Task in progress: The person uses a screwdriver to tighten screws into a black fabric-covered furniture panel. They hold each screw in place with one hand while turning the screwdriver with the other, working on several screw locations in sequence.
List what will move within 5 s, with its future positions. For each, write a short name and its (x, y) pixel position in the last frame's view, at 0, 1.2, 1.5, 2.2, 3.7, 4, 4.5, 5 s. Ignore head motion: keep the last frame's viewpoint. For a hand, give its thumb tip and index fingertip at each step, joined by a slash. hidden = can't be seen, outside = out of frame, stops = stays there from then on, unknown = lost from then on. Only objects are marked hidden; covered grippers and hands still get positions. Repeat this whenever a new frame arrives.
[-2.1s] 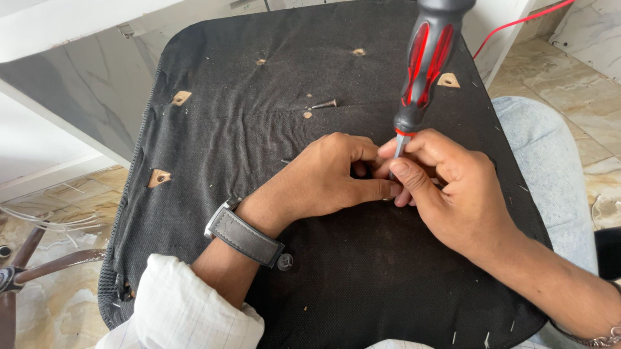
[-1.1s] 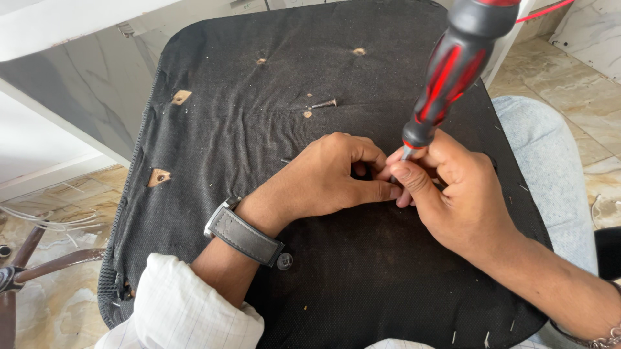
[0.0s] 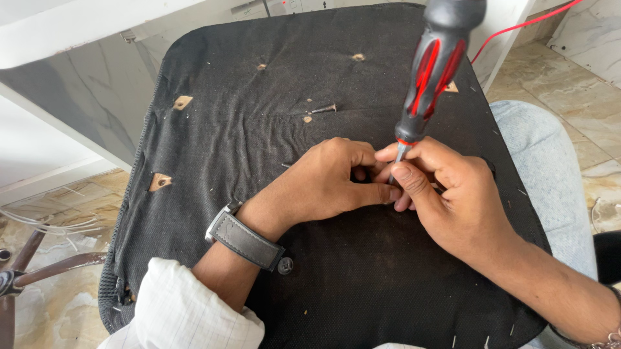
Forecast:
red and black screwdriver: (424, 97) (418, 95) (417, 94) (429, 100) (414, 100) (422, 101) (412, 94) (401, 93)

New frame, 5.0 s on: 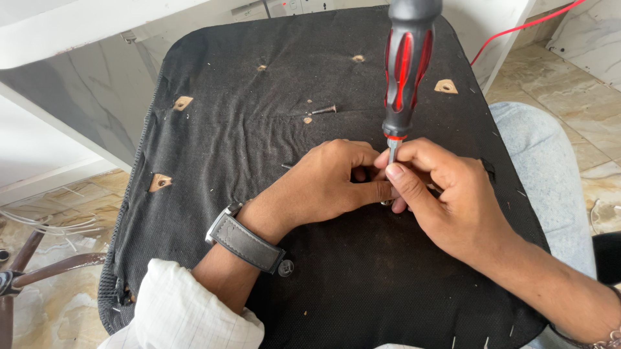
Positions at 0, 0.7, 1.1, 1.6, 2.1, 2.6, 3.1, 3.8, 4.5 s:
red and black screwdriver: (402, 95) (432, 103) (433, 109) (420, 104) (422, 103) (421, 101) (414, 100) (429, 106) (432, 105)
left hand: (394, 194)/(380, 182) (397, 199)/(388, 183) (397, 200)/(389, 181) (396, 199)/(386, 185) (396, 198)/(387, 180) (396, 197)/(385, 184) (398, 193)/(384, 184) (400, 199)/(393, 179) (394, 202)/(371, 193)
right hand: (393, 173)/(385, 168) (385, 175)/(397, 168) (381, 181)/(392, 174) (384, 178)/(387, 173) (385, 181)/(388, 172) (392, 174)/(386, 168) (391, 171)/(382, 165) (386, 176)/(396, 170) (393, 174)/(390, 172)

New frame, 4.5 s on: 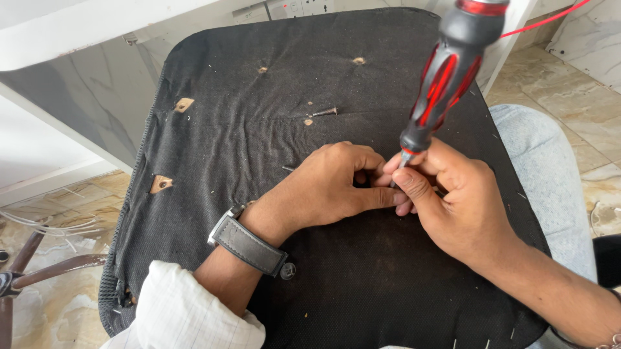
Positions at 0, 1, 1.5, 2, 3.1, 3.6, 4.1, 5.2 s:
left hand: (395, 202)/(372, 192) (402, 201)/(387, 188) (407, 203)/(387, 191) (407, 203)/(389, 190) (404, 205)/(379, 195) (405, 204)/(383, 194) (406, 204)/(389, 189) (410, 204)/(391, 190)

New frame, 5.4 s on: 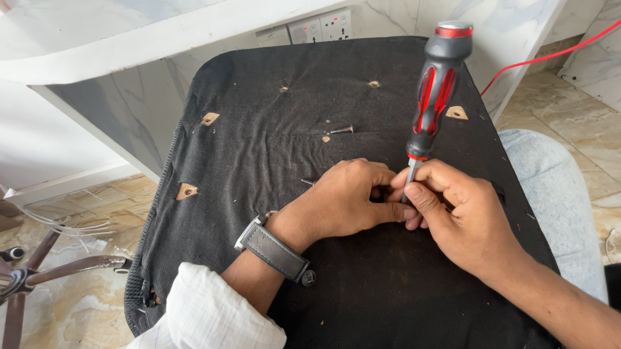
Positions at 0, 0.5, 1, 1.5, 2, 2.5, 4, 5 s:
red and black screwdriver: (430, 116) (439, 119) (440, 122) (441, 125) (440, 123) (432, 120) (434, 119) (423, 122)
left hand: (407, 216)/(381, 206) (412, 215)/(389, 206) (414, 218)/(396, 204) (411, 217)/(397, 201) (411, 218)/(397, 202) (409, 216)/(393, 200) (404, 215)/(380, 204) (406, 217)/(383, 206)
right hand: (407, 190)/(397, 187) (406, 190)/(403, 191) (402, 193)/(409, 193) (393, 190)/(404, 188) (398, 194)/(400, 191) (402, 195)/(396, 186) (404, 188)/(392, 183) (410, 193)/(392, 189)

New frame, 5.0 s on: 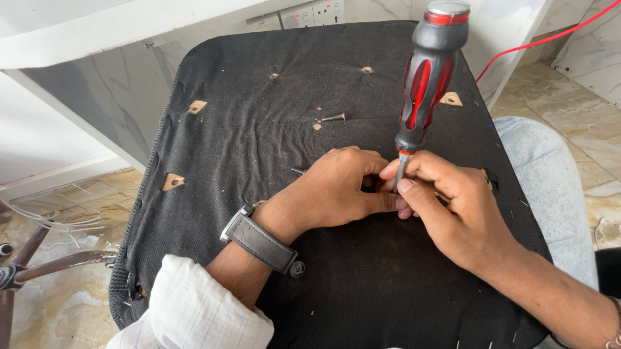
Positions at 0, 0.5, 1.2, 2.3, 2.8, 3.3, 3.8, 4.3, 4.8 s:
red and black screwdriver: (418, 109) (412, 107) (424, 119) (417, 118) (431, 121) (419, 117) (437, 114) (427, 116) (430, 115)
left hand: (401, 207)/(378, 196) (401, 206)/(393, 187) (403, 211)/(392, 193) stops
right hand: (406, 182)/(387, 178) (393, 185)/(404, 188) (388, 189)/(396, 187) (385, 191)/(396, 191) (388, 188)/(398, 179) (388, 188)/(397, 188) stops

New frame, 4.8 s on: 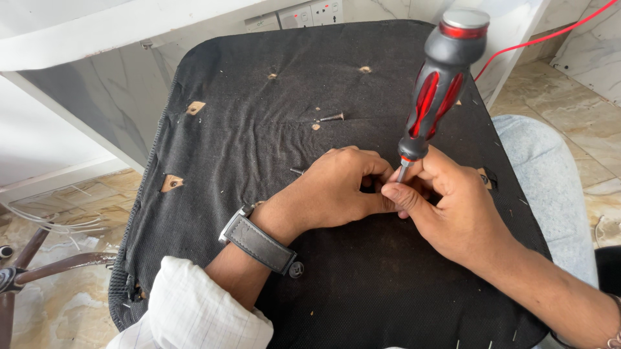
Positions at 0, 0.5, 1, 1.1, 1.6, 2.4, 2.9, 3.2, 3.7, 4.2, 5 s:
red and black screwdriver: (429, 112) (439, 122) (454, 130) (434, 131) (434, 139) (405, 56) (405, 43) (417, 34) (395, 20) (434, 41) (426, 101)
thin metal screw: (332, 117) (332, 117) (332, 117) (332, 117) (332, 117) (332, 117) (333, 122) (306, 108) (307, 116) (376, 98) hidden
left hand: (401, 208)/(390, 191) (400, 210)/(391, 191) (399, 212)/(381, 196) (403, 214)/(385, 196) (401, 218)/(385, 200) (356, 144)/(348, 109) (320, 123)/(319, 116) (298, 103)/(296, 100) (300, 115)/(299, 111) (372, 104)/(371, 101) (314, 122)/(301, 118)
right hand: (385, 188)/(394, 183) (386, 192)/(401, 190) (391, 182)/(396, 202) (385, 185)/(393, 205) (385, 188)/(390, 209) (393, 106)/(394, 138) (390, 89)/(384, 122) (393, 80)/(385, 113) (383, 61)/(379, 103) (397, 79)/(384, 107) (412, 129)/(409, 135)

